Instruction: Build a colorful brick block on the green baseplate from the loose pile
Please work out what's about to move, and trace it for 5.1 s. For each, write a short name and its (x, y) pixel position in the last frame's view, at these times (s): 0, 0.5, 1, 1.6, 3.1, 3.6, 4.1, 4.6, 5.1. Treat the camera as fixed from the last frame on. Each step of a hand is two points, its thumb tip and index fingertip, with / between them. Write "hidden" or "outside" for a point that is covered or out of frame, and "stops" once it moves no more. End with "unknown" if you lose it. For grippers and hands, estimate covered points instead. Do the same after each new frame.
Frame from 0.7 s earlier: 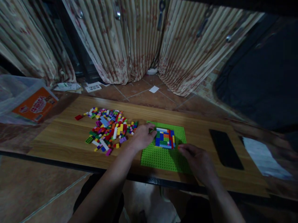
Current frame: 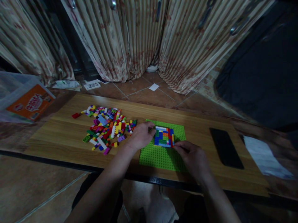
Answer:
light blue long brick: (101, 121) (101, 121) (101, 121) (101, 121) hidden hidden (139, 123) (147, 130) (141, 128)
light blue long brick: (103, 120) (103, 120) (103, 120) (103, 120) hidden hidden (141, 120) (146, 121) (140, 119)
left hand: (154, 131)/(156, 127) (154, 131)/(156, 128) (154, 131)/(156, 127) (153, 130)/(156, 127) (108, 117)/(107, 110) (103, 127)/(103, 114) (143, 130)/(150, 113) (149, 126)/(150, 125) (142, 123)/(143, 126)
right hand: (175, 146)/(173, 147) (174, 146)/(173, 146) (174, 146)/(173, 146) (181, 132)/(179, 134) (165, 131)/(167, 130) (165, 131)/(166, 130) (156, 126)/(154, 125) (151, 129)/(148, 129) (147, 130)/(142, 129)

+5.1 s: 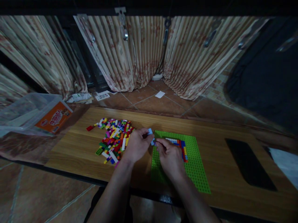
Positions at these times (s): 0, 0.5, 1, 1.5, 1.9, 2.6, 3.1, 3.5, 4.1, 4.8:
light blue long brick: (152, 141) (150, 137) (157, 145) (155, 142) (159, 147) hidden hidden hidden hidden hidden
light blue long brick: (150, 133) (146, 130) (156, 136) (177, 132) (176, 136) (168, 142) stops
left hand: (153, 136)/(153, 139) (148, 133)/(149, 129) (157, 140)/(159, 133) (154, 135)/(157, 133) (159, 140)/(161, 136) (161, 145)/(167, 140) (161, 145)/(166, 140) (160, 145)/(167, 140) (161, 146)/(166, 141) (158, 144)/(163, 138)
right hand: (158, 143)/(152, 142) (149, 148)/(145, 144) (158, 140)/(155, 139) (180, 136)/(176, 134) (178, 140)/(176, 137) (167, 148)/(167, 139) (167, 148)/(165, 136) (166, 149)/(165, 138) stops

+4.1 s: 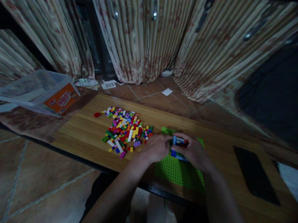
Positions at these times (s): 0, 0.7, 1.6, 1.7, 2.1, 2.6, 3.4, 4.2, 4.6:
light blue long brick: (174, 141) (174, 140) (175, 141) (181, 138) (177, 141) (176, 140) (175, 140) hidden hidden
left hand: (168, 142)/(173, 139) (166, 140)/(171, 135) (177, 137)/(177, 129) (172, 135)/(174, 129) (170, 139)/(176, 135) (174, 139)/(175, 132) (175, 141)/(175, 136) (176, 145)/(175, 134) (177, 146)/(175, 134)
right hand: (172, 146)/(172, 136) (171, 147)/(172, 135) (173, 148)/(173, 134) (177, 146)/(179, 132) (173, 147)/(175, 135) (173, 147)/(173, 135) (173, 147)/(173, 135) (174, 149)/(173, 136) (174, 148)/(172, 138)

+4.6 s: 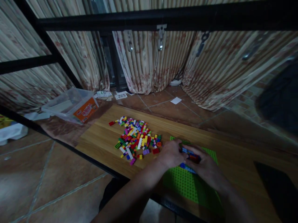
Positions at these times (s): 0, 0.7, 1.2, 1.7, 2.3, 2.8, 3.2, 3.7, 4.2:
red long brick: hidden hidden hidden hidden (157, 137) (187, 146) (193, 149) stops
left hand: (186, 157)/(184, 144) (153, 135)/(155, 127) (147, 143)/(152, 138) (146, 142)/(151, 139) (159, 140)/(160, 138) (185, 148)/(187, 145) (178, 146)/(182, 138) (182, 150)/(188, 142) (188, 154)/(193, 149)
right hand: (183, 159)/(181, 148) (187, 154)/(187, 145) (186, 153)/(185, 146) (187, 153)/(184, 147) (190, 148)/(188, 143) (189, 150)/(185, 144) (193, 151)/(191, 147) (189, 150)/(187, 146) (190, 150)/(186, 146)

